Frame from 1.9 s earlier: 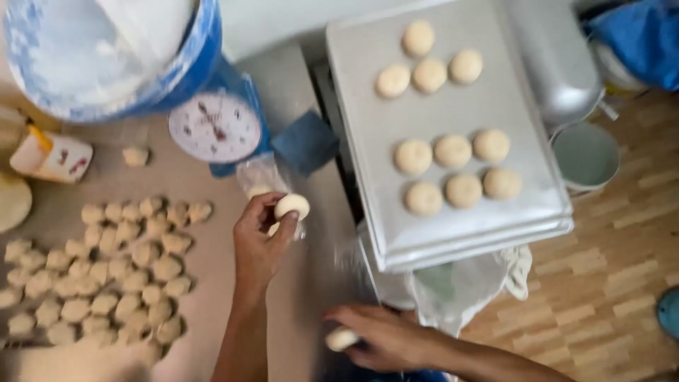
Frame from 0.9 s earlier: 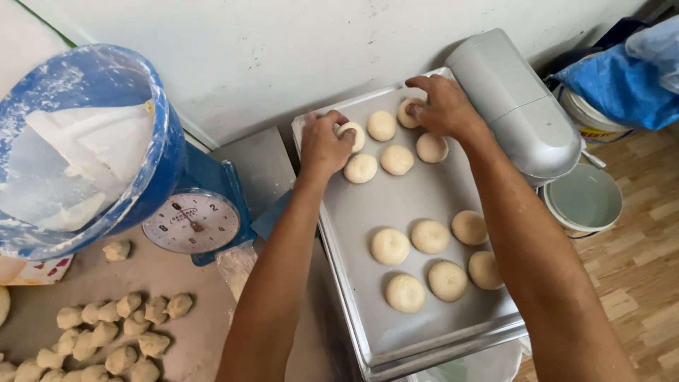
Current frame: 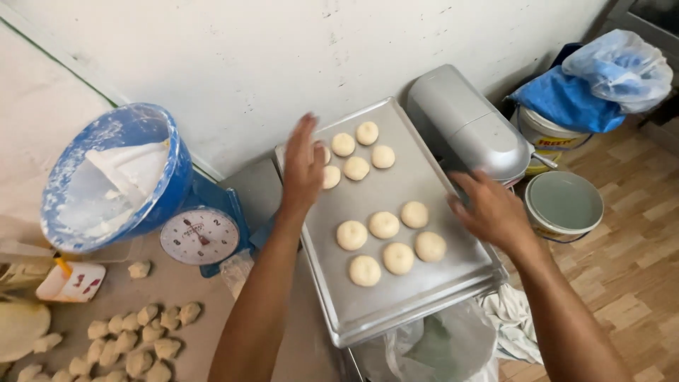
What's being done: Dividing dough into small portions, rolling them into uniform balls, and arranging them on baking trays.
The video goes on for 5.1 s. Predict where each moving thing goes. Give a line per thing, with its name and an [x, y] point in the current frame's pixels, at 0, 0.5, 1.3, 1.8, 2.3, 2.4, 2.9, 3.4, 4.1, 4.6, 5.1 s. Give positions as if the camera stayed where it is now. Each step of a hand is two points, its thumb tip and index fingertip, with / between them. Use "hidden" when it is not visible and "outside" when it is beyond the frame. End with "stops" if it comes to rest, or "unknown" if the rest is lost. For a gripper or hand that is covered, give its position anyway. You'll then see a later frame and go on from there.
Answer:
metal baking tray: [382, 212] [374, 207] [525, 262] outside outside outside outside hidden hidden hidden hidden
left hand: [323, 152]/[318, 124] [323, 291]/[319, 289] [470, 330]/[457, 328] outside outside outside outside outside unknown
right hand: [451, 201]/[450, 176] [482, 238]/[489, 240] outside outside outside outside outside unknown

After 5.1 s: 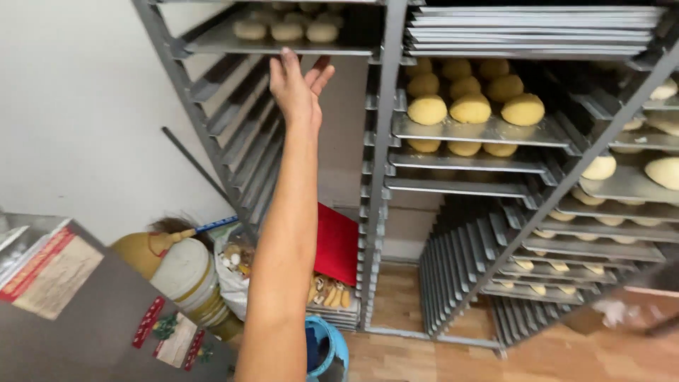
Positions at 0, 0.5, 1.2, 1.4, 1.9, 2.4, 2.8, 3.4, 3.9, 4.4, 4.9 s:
left hand: [283, 51]/[290, 50] [301, 191]/[308, 193] outside unknown

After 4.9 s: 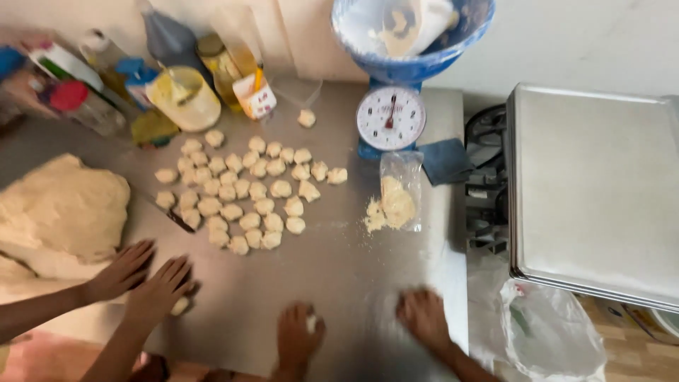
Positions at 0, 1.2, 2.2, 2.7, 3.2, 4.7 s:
round dough ball: [312, 323] hidden [333, 291] [338, 297] [332, 273] [341, 278]
round dough ball: hidden hidden [397, 303] [392, 265] [372, 238] [391, 296]
left hand: [320, 318]/[315, 310] [336, 279]/[332, 275] [345, 309]/[332, 281] [342, 308]/[337, 286] [336, 282]/[331, 260] [342, 272]/[338, 254]
right hand: [399, 303]/[400, 300] [383, 284]/[386, 277] [380, 315]/[406, 293] [379, 267]/[399, 248] [368, 251]/[362, 227] [394, 293]/[390, 283]

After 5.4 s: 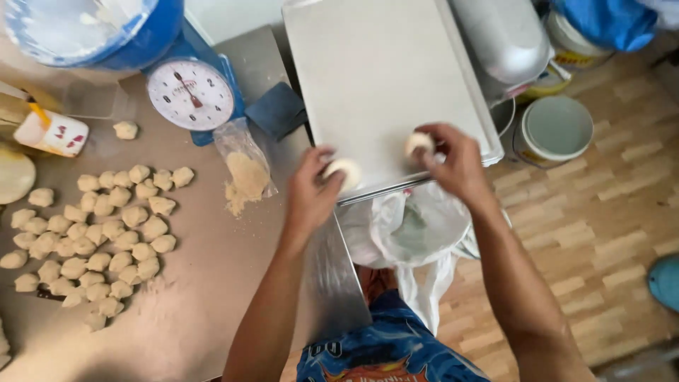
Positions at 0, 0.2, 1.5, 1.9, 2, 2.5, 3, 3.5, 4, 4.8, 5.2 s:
round dough ball: [343, 174] [385, 131] hidden [402, 133] stops
round dough ball: [419, 145] [423, 113] [386, 98] [393, 100] stops
round dough ball: [163, 244] [163, 244] [163, 244] [163, 244] [163, 244] [171, 271] [180, 300] hidden hidden hidden hidden
round dough ball: [182, 177] [182, 177] [182, 177] [182, 177] [182, 177] [182, 177] [276, 267] hidden hidden hidden hidden
left hand: [341, 174]/[332, 152] [386, 127]/[378, 109] [437, 156]/[412, 118] [391, 211]/[390, 188] [349, 227]/[350, 214] [172, 244]/[160, 233] [183, 294]/[177, 290] [245, 274]/[241, 272] [243, 273]/[236, 271] [250, 295]/[245, 285] [231, 262]/[221, 261]
right hand: [414, 156]/[415, 132] [428, 114]/[424, 95] [397, 93]/[387, 85] [464, 42]/[422, 31] [432, 70]/[399, 63] [183, 198]/[164, 176] [274, 271]/[273, 263] [255, 281]/[257, 272] [279, 265]/[286, 257] [281, 300]/[274, 293] [263, 246]/[271, 240]

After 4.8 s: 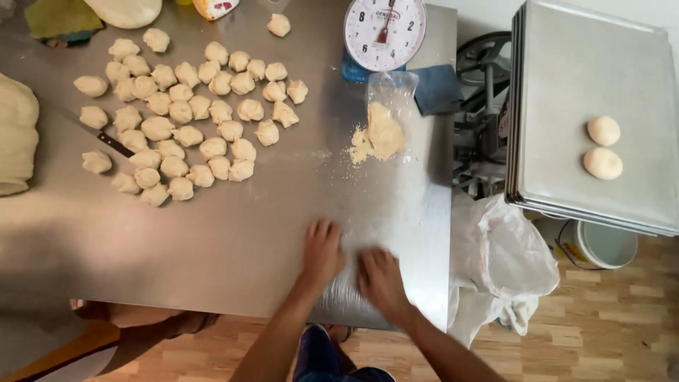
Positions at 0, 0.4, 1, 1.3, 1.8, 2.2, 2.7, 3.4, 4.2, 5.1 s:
round dough ball: hidden hidden hidden [310, 245] [323, 225] [323, 221] [325, 198] [319, 201] [326, 203] [611, 126]
round dough ball: hidden hidden hidden hidden [397, 232] [375, 200] [362, 168] [390, 221] [391, 221] outside
left hand: [337, 246]/[338, 234] [332, 205]/[325, 199] [325, 207]/[319, 199] [317, 243]/[313, 233] [339, 241]/[317, 208] [328, 236]/[320, 213] [327, 213]/[328, 188] [331, 208]/[320, 176] [326, 210]/[325, 187] [613, 131]/[615, 107]
right hand: [367, 267]/[363, 257] [370, 204]/[381, 203] [389, 207]/[394, 207] [386, 255]/[389, 258] [384, 250]/[416, 226] [371, 208]/[383, 189] [363, 183]/[359, 156] [390, 220]/[407, 202] [397, 218]/[398, 197] outside

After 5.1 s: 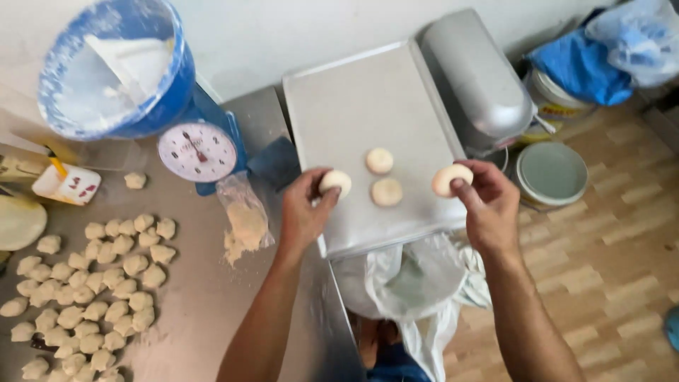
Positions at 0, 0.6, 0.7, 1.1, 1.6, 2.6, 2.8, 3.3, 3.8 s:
round dough ball: [335, 184] [365, 118] [366, 117] [358, 108] [362, 102] [361, 106] stops
round dough ball: [452, 180] [402, 95] [382, 85] [354, 85] [348, 81] [357, 79] [352, 82] stops
left hand: [336, 189]/[327, 169] [367, 116]/[356, 109] [367, 116]/[352, 106] [362, 109]/[340, 97] [377, 126]/[360, 98] [375, 102]/[370, 76] [376, 162]/[392, 144] [356, 185]/[383, 162] [382, 177]/[390, 160]
right hand: [449, 181]/[457, 163] [399, 93]/[401, 79] [379, 81]/[378, 68] [353, 77]/[346, 70] [352, 70]/[347, 73] [415, 171]/[405, 146] [389, 194]/[397, 174] [386, 193]/[389, 176] [387, 206]/[385, 182]

